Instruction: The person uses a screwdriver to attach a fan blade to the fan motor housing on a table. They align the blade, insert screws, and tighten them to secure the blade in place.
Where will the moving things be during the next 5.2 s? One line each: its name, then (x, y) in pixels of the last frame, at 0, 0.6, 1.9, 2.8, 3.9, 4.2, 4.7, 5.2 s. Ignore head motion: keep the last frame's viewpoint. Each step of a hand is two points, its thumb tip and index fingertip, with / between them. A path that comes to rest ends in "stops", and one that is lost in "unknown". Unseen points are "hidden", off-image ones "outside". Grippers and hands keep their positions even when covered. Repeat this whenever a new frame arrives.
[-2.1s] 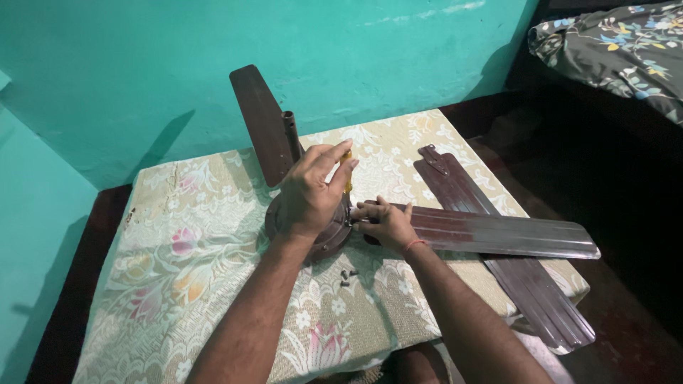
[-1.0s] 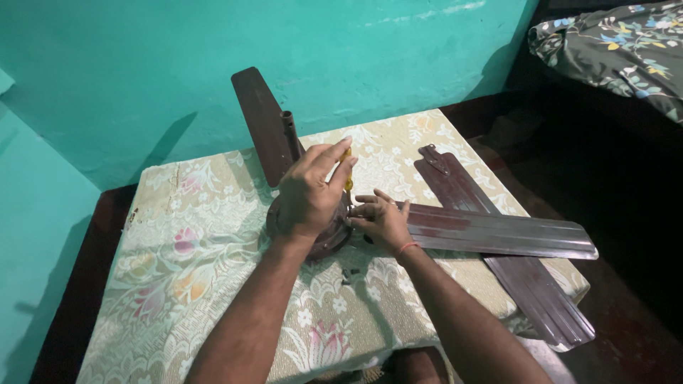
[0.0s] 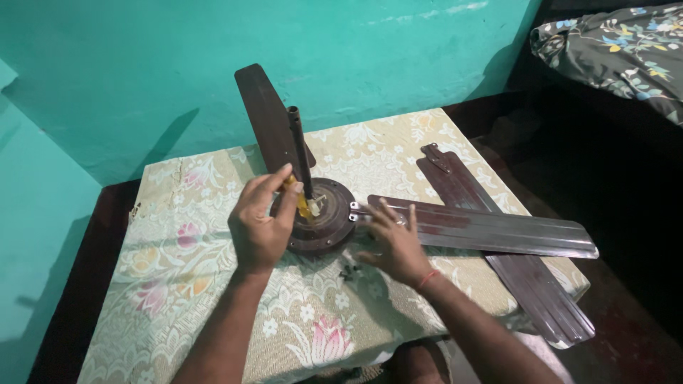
yellow-handled screwdriver: (301, 203) (284, 195) (297, 195) (290, 192) (268, 158) (302, 175) (324, 167) (328, 171)
brown fan blade: (483, 230) (487, 226) (520, 226) (512, 251) stops
brown fan blade: (268, 121) (268, 121) (268, 121) (267, 128) (412, 137) (453, 161) (476, 183) (482, 192)
left hand: (297, 186)/(287, 167) (278, 175)/(269, 158) (291, 177)/(284, 157) (284, 170)/(275, 151) (276, 154)/(268, 137) (300, 155)/(291, 136) (317, 152)/(312, 133) (320, 152)/(316, 134)
right hand: (356, 261)/(357, 225) (420, 260)/(409, 198) (439, 200)/(465, 175) (351, 203)/(351, 200) (346, 216)/(352, 234) (343, 230)/(352, 244) (351, 223)/(353, 211) (351, 227)/(353, 202)

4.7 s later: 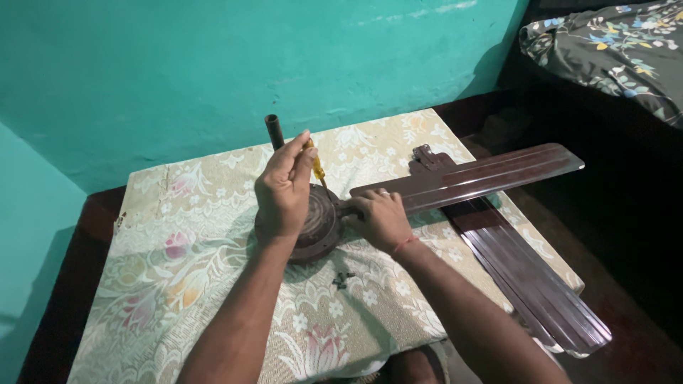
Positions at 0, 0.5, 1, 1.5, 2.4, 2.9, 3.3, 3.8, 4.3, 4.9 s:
yellow-handled screwdriver: (318, 169) (323, 173) (325, 170) (326, 170) (332, 171) (338, 171) (336, 171) stops
brown fan blade: (470, 180) (477, 188) (483, 197) (481, 198) stops
left hand: (311, 153)/(305, 135) (314, 154)/(309, 136) (317, 153)/(316, 135) (317, 151)/(317, 135) (331, 148)/(332, 128) (339, 153)/(341, 132) (341, 156)/(335, 132) (330, 148)/(327, 129) stops

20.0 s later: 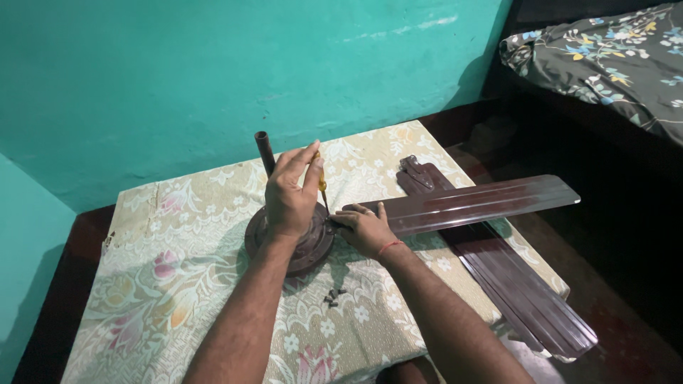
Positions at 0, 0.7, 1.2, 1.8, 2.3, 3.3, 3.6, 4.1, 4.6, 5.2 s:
yellow-handled screwdriver: (322, 181) (322, 181) (324, 182) (323, 182) (324, 182) (321, 181) (322, 181) (321, 181) (321, 183) (314, 204)
left hand: (319, 161)/(316, 143) (320, 162)/(318, 141) (323, 165)/(317, 146) (321, 165)/(315, 146) (323, 163)/(317, 143) (315, 159)/(308, 141) (318, 162)/(312, 141) (314, 162)/(311, 141) (324, 165)/(308, 150) (318, 189)/(307, 174)
right hand: (338, 233)/(332, 219) (339, 234)/(332, 219) (338, 233)/(332, 219) (339, 233)/(331, 219) (339, 234)/(331, 219) (330, 224)/(332, 215) (330, 222)/(333, 215) (328, 222)/(332, 217) (329, 220)/(330, 214) (334, 270)/(335, 263)

